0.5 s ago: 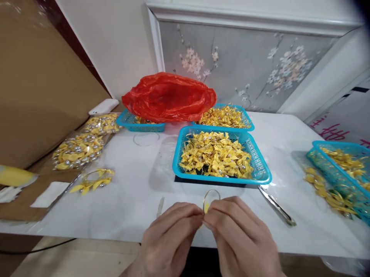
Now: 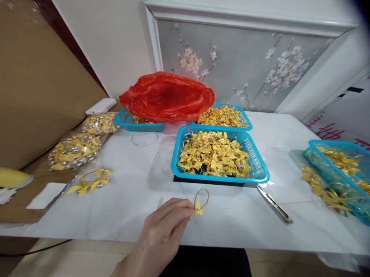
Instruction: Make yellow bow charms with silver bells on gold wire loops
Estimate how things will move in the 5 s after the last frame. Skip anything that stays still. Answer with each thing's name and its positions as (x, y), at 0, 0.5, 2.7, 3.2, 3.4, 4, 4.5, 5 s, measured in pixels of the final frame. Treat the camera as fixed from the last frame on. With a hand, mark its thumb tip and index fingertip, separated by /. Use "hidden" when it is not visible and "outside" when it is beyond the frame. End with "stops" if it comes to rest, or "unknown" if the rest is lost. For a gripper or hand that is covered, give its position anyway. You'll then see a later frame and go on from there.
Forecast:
yellow bow charm with silver bell and gold loop: (199, 205) (203, 213) (201, 195) (202, 201) (203, 200) (199, 200) (195, 204) (196, 203)
needle with thin yellow thread: hidden (228, 204) hidden hidden (190, 247) (197, 243) (198, 245) (190, 242)
left hand: (188, 213)/(202, 217) (198, 210)/(204, 215) (204, 196)/(208, 214) (199, 205)/(205, 213) (197, 204)/(202, 218) (190, 206)/(200, 213) (187, 213)/(195, 220) (186, 210)/(193, 216)

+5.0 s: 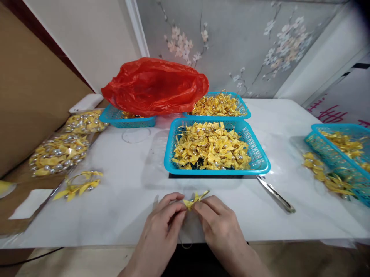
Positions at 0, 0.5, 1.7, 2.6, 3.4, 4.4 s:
yellow bow charm with silver bell and gold loop: (193, 201) (191, 200) (198, 196) (188, 213) (197, 223) (190, 226)
needle with thin yellow thread: (186, 243) (184, 243) (197, 227) (163, 217) hidden (207, 252)
left hand: (181, 210)/(190, 214) (182, 206)/(188, 213) (189, 228)/(189, 222) (158, 184)/(160, 180) (208, 233)/(208, 236) (205, 231)/(197, 241)
right hand: (201, 207)/(190, 210) (200, 208)/(188, 207) (211, 186)/(211, 195) (202, 196)/(200, 208) (212, 217)/(209, 230) (209, 226)/(208, 248)

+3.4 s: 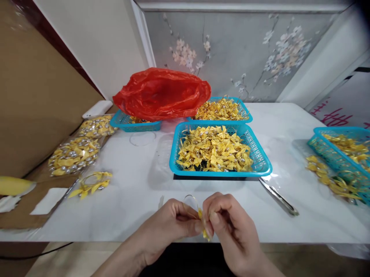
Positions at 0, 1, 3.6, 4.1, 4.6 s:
yellow bow charm with silver bell and gold loop: (201, 219) (195, 221) (177, 217) (193, 232) (200, 233)
needle with thin yellow thread: hidden (211, 244) hidden hidden (265, 212)
left hand: (211, 229)/(211, 233) (209, 226)/(201, 236) (185, 211)/(188, 217) (203, 240)/(184, 203) (212, 238)/(189, 218)
right hand: (215, 213)/(212, 225) (212, 222)/(211, 241) unknown

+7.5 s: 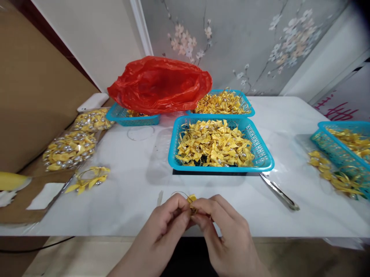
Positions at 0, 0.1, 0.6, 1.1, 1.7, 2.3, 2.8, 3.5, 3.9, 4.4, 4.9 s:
yellow bow charm with silver bell and gold loop: (190, 201) (189, 201) (191, 209) (190, 203) (196, 196) (192, 202) (183, 196) (185, 199) (186, 196) (181, 200) (179, 206)
needle with thin yellow thread: hidden hidden (229, 189) (204, 205) (195, 214) (198, 208) (202, 203) (193, 209) (192, 206) (191, 203) (186, 209)
left hand: (190, 208)/(189, 225) (190, 210)/(189, 228) (187, 208)/(185, 228) (183, 198)/(184, 212) (188, 216)/(197, 224) (198, 214)/(203, 226) (185, 212)/(188, 227) (185, 213)/(190, 225) (183, 204)/(183, 220) (174, 202)/(172, 213) (172, 208)/(169, 222)
right hand: (203, 213)/(190, 214) (200, 213)/(189, 220) (273, 161)/(273, 164) (213, 212)/(203, 205) (202, 195)/(201, 202) (198, 199)/(199, 207) (210, 194)/(203, 194) (195, 203)/(195, 216) (191, 213)/(190, 221) (203, 213)/(199, 221) (193, 211)/(188, 219)

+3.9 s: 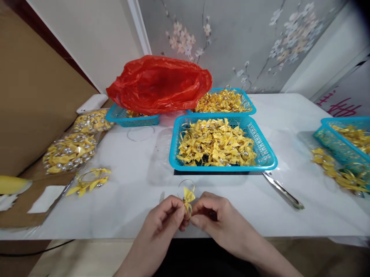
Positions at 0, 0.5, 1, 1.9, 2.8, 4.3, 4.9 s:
yellow bow charm with silver bell and gold loop: (188, 197) (183, 201) (181, 207) (171, 207) (186, 207) (190, 224) (187, 227)
needle with thin yellow thread: (195, 206) (194, 203) (188, 210) hidden (194, 218) hidden hidden
left hand: (185, 205)/(186, 221) (176, 203)/(175, 214) (174, 210)/(171, 224) (168, 213)/(167, 209) (176, 214)/(182, 209) (182, 209)/(184, 208) (182, 215)/(177, 213)
right hand: (193, 214)/(193, 222) (206, 213)/(202, 222) (196, 211)/(191, 220) (214, 222)/(197, 227) (205, 199)/(206, 208) (193, 218)/(192, 226) (188, 215)/(188, 227)

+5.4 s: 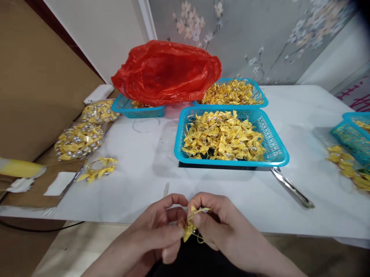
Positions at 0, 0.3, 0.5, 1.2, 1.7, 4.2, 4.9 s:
yellow bow charm with silver bell and gold loop: (191, 222) (191, 218) (181, 213) (176, 209) (178, 223) hidden hidden
metal thread snips: (293, 188) (293, 188) (293, 188) (293, 188) (293, 188) (212, 235) (213, 231)
needle with thin yellow thread: (199, 239) (198, 237) (197, 228) (194, 205) (191, 217) (241, 186) (241, 186)
left hand: (189, 222)/(191, 206) (191, 216)/(186, 211) (181, 200)/(180, 206) (174, 212)/(170, 205) (182, 223)/(179, 199) unknown
right hand: (187, 209)/(193, 225) (186, 209)/(190, 224) (188, 219)/(186, 212) (204, 216)/(193, 227) (205, 221)/(193, 232) (211, 252)/(199, 235) (214, 245)/(201, 242)

